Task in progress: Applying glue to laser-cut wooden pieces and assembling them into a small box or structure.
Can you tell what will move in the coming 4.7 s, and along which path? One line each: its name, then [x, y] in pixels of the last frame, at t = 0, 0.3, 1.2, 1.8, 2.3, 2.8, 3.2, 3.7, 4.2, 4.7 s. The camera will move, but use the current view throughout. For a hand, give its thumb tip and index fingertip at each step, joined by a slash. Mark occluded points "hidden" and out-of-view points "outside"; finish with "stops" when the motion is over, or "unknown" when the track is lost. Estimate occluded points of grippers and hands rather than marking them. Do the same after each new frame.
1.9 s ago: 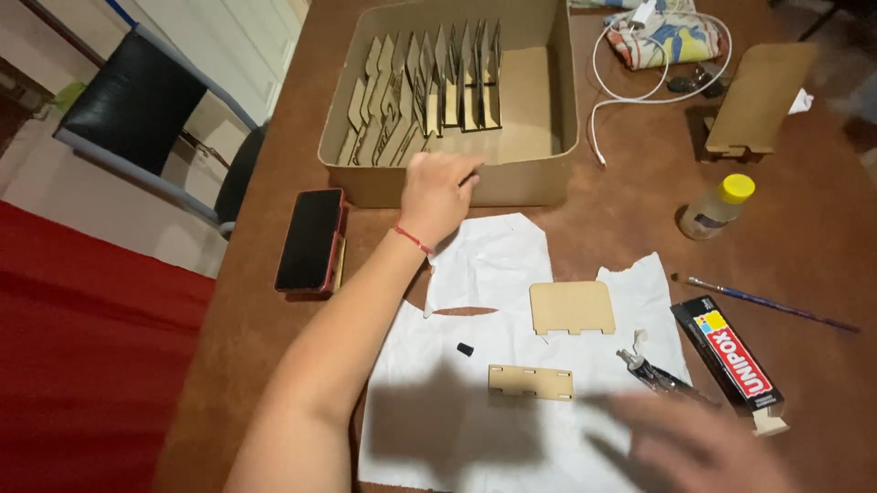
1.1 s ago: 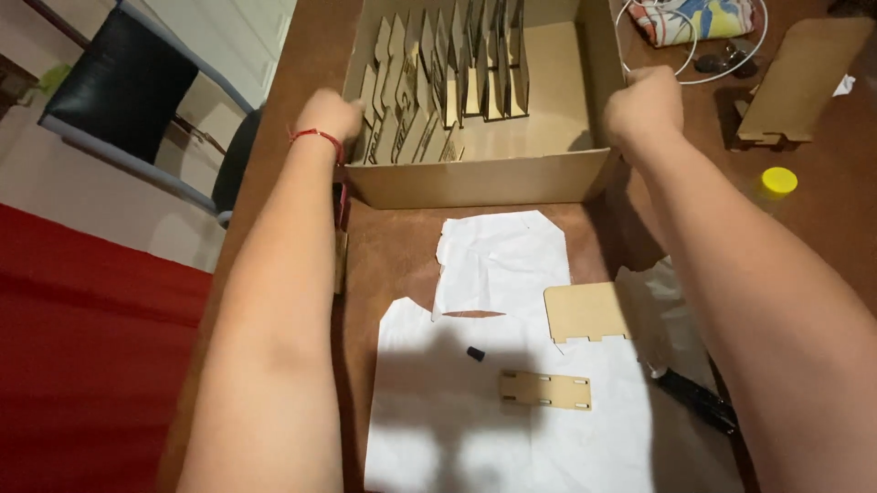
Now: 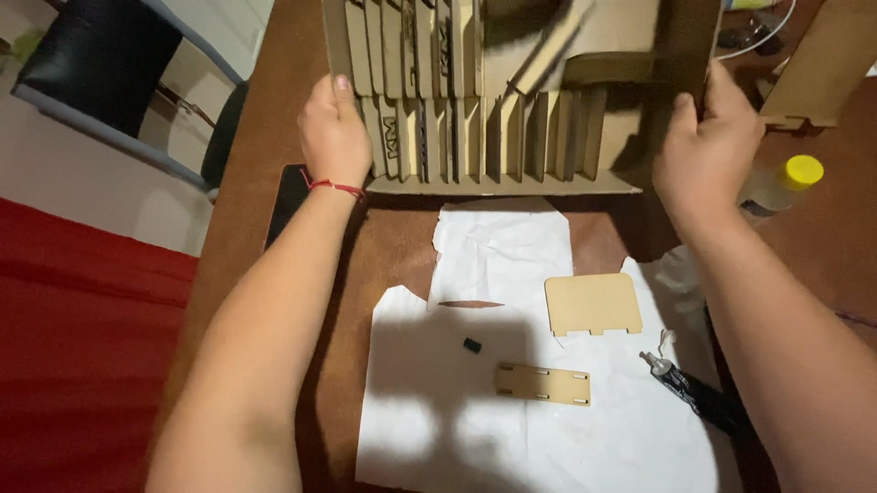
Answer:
cardboard box of wooden pieces: [518, 75] [518, 61] [511, 76] [507, 43] [478, 51] hidden hidden hidden hidden hidden
left hand: [337, 80]/[345, 111] [336, 82]/[349, 109] [340, 94]/[332, 87] [525, 197]/[507, 183] [483, 153]/[451, 147] unknown
right hand: [687, 103]/[672, 65] [689, 105]/[679, 54] [688, 114]/[697, 63] [682, 93]/[679, 42] [621, 60]/[606, 49] [714, 377]/[675, 349] [625, 368]/[604, 340] [616, 330]/[598, 316] [593, 329]/[589, 333] [602, 331]/[602, 336]

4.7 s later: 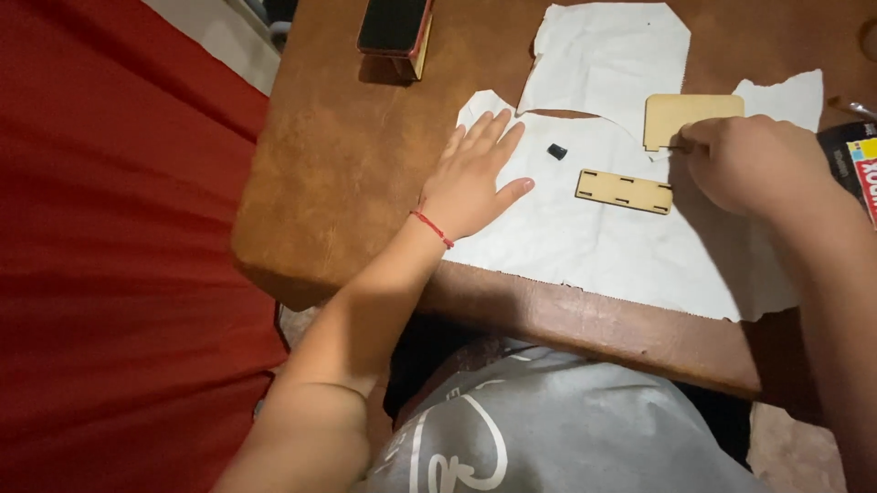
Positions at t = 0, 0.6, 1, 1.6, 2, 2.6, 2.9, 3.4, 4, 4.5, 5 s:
wooden panel with three tabs: [688, 118] [688, 118] [688, 118] [688, 118] [688, 118] [737, 105] [704, 62] [582, 218] [550, 237] stops
black glue tube: [788, 209] [788, 209] [788, 209] [788, 209] [778, 204] outside outside outside [660, 235] [622, 256] [640, 245]
left hand: [529, 182]/[521, 131] [531, 183]/[524, 128] [632, 136]/[641, 107] [669, 144]/[689, 97] [620, 151]/[633, 111] [703, 121]/[674, 117] [673, 52]/[723, 23] [547, 203]/[570, 197] [540, 268]/[530, 195] [542, 289]/[534, 199] [532, 288]/[533, 194]
right hand: [700, 151]/[693, 165] [710, 311]/[696, 288] [718, 304]/[702, 286] [749, 263]/[753, 241] [776, 216]/[794, 218] outside outside [844, 361]/outside [644, 233]/[619, 221] [576, 256]/[586, 236] [601, 248]/[610, 236]

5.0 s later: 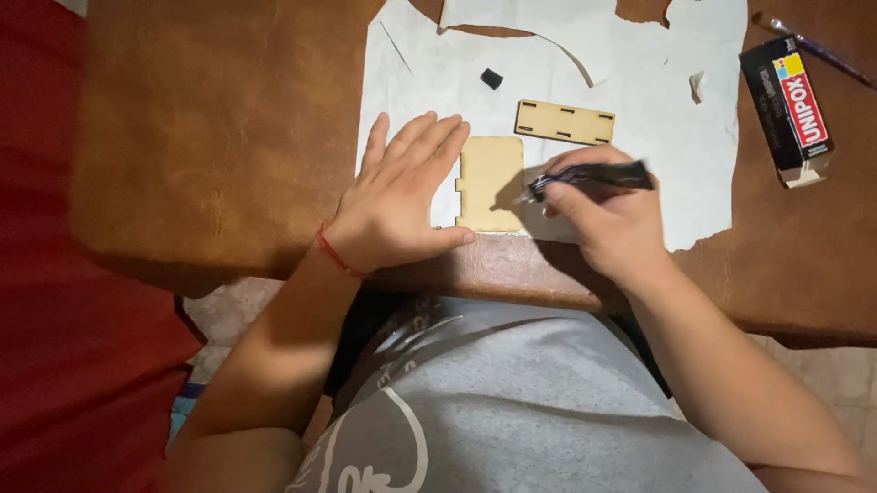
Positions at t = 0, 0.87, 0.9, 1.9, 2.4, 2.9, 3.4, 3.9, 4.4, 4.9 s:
wooden panel with three tabs: [491, 183] [506, 188] [518, 172] [586, 87] [584, 92] [585, 90] [587, 94] [589, 97] [568, 70] [569, 71]
black glue tube: [589, 178] [779, 227] [794, 219] [769, 37] [750, 53] [762, 52] [763, 50] [765, 58] [743, 79] [706, 84]
left hand: [475, 239]/[467, 130] [473, 179]/[470, 172] [493, 167]/[493, 151] [604, 73]/[619, 63] [604, 80]/[616, 68] [604, 81]/[617, 68] [605, 82]/[616, 74] [604, 88]/[620, 77] [583, 55]/[602, 48] [582, 56]/[600, 54]
right hand: [548, 186]/[556, 171] [751, 215]/[730, 204] [763, 207]/[747, 195] [714, 26]/[714, 16] [695, 29]/[697, 27] [702, 29]/[706, 25] [707, 23]/[713, 24] [709, 36]/[709, 32] [684, 58]/[685, 48] [646, 66]/[654, 60]

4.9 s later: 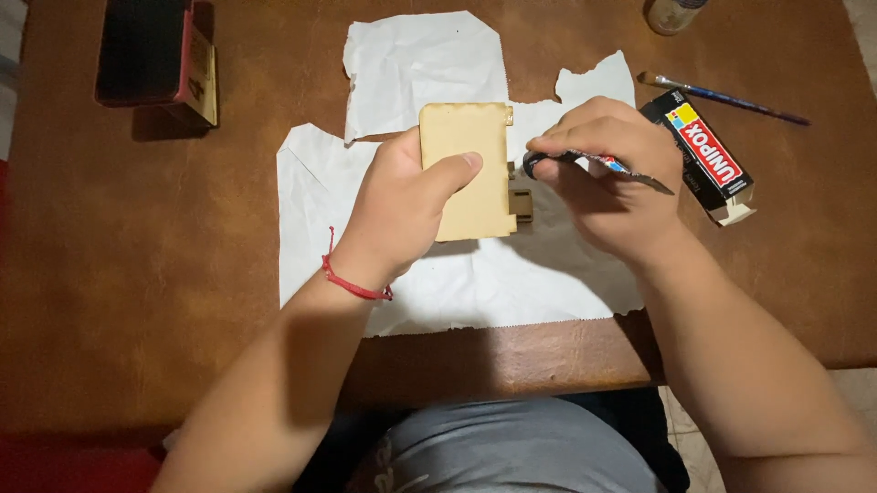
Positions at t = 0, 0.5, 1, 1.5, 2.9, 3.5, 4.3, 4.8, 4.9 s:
wooden panel with three tabs: [466, 171] [472, 175] [470, 176] [472, 174] [470, 172] [457, 164] [452, 163] [442, 145] [443, 147]
black glue tube: [595, 166] [604, 154] [606, 160] [599, 154] [598, 145] [592, 188] [578, 198] [583, 141] [585, 147]
left hand: [472, 158]/[493, 150] [476, 164]/[496, 151] [476, 163]/[497, 154] [477, 163]/[498, 153] [474, 162]/[497, 152] [463, 151]/[480, 141] [460, 149]/[479, 134] [443, 130]/[457, 122] [443, 130]/[456, 122]
right hand: [537, 155]/[541, 150] [545, 148]/[549, 140] [544, 161]/[549, 151] [541, 149]/[544, 139] [539, 147]/[543, 140] [531, 185]/[531, 174] [515, 197]/[516, 185] [545, 153]/[530, 144] [546, 156]/[535, 143]

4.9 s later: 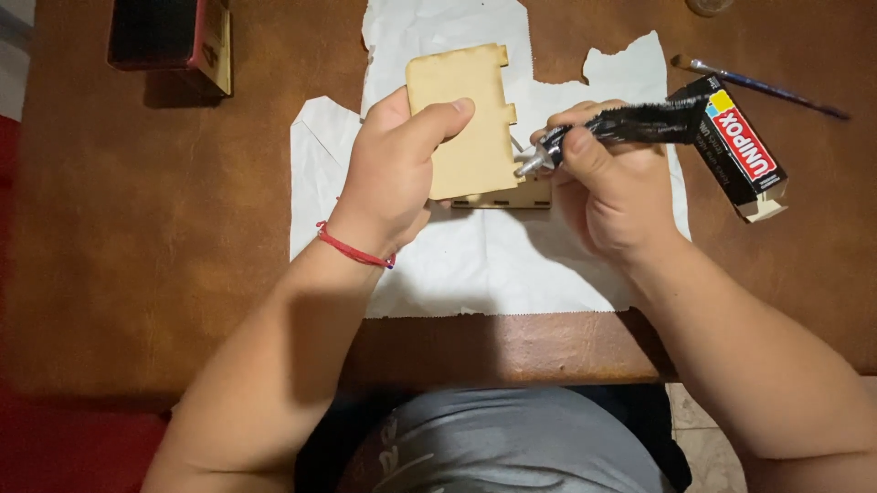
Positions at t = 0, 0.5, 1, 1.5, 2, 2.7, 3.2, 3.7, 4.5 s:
wooden panel with three tabs: [462, 122] [465, 122] [468, 122] [468, 124] [467, 115] [470, 125] [472, 124] [473, 125] [478, 87]
black glue tube: [612, 127] [626, 133] [643, 134] [646, 129] [651, 144] [646, 151] [661, 151] [656, 146] [790, 107]
left hand: [463, 103]/[476, 95] [464, 106]/[477, 105] [467, 105]/[483, 100] [466, 106]/[482, 102] [468, 104]/[485, 80] [475, 110]/[491, 85] [476, 111]/[492, 88] [477, 112]/[494, 88] [419, 114]/[489, 87]
right hand: [570, 135]/[558, 121] [580, 139]/[570, 124] [588, 140]/[579, 126] [596, 131]/[588, 118] [599, 153]/[589, 133] [581, 147]/[577, 136] [595, 153]/[587, 135] [593, 146]/[590, 131] [721, 89]/[713, 78]

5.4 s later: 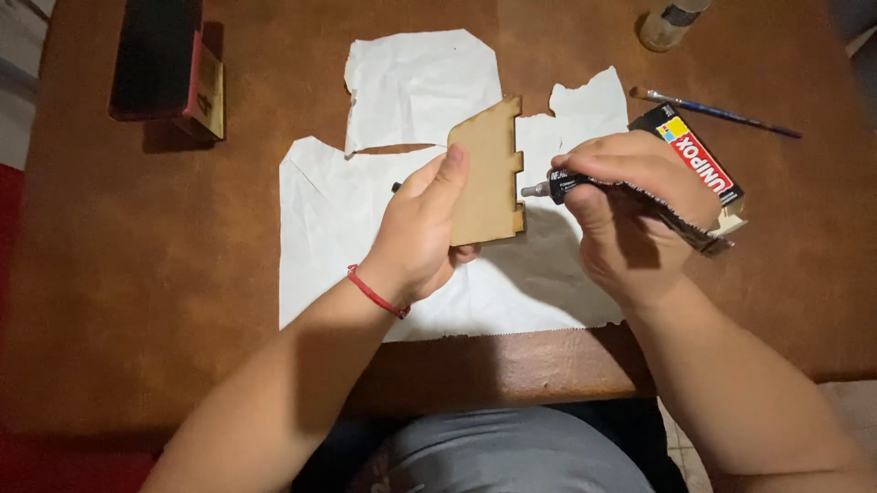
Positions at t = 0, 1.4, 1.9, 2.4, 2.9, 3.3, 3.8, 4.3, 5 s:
wooden panel with three tabs: [482, 174] [486, 183] [490, 188] [493, 192] [493, 189] [491, 189] stops
black glue tube: [630, 199] [652, 218] [635, 222] [651, 235] [625, 227] [619, 238] [585, 270] [594, 277] [647, 191]
left hand: [457, 147]/[486, 166] [463, 150]/[493, 169] [468, 156]/[501, 178] [472, 158]/[504, 185] [471, 157]/[504, 186] [469, 157]/[505, 180] [467, 155]/[504, 179] stops
right hand: [578, 187]/[574, 166] [593, 214]/[583, 190] [585, 212]/[578, 191] [600, 221]/[594, 195] [584, 214]/[582, 193] [577, 219]/[582, 204] [556, 234]/[565, 229] [560, 243]/[567, 231] [605, 181]/[607, 156]

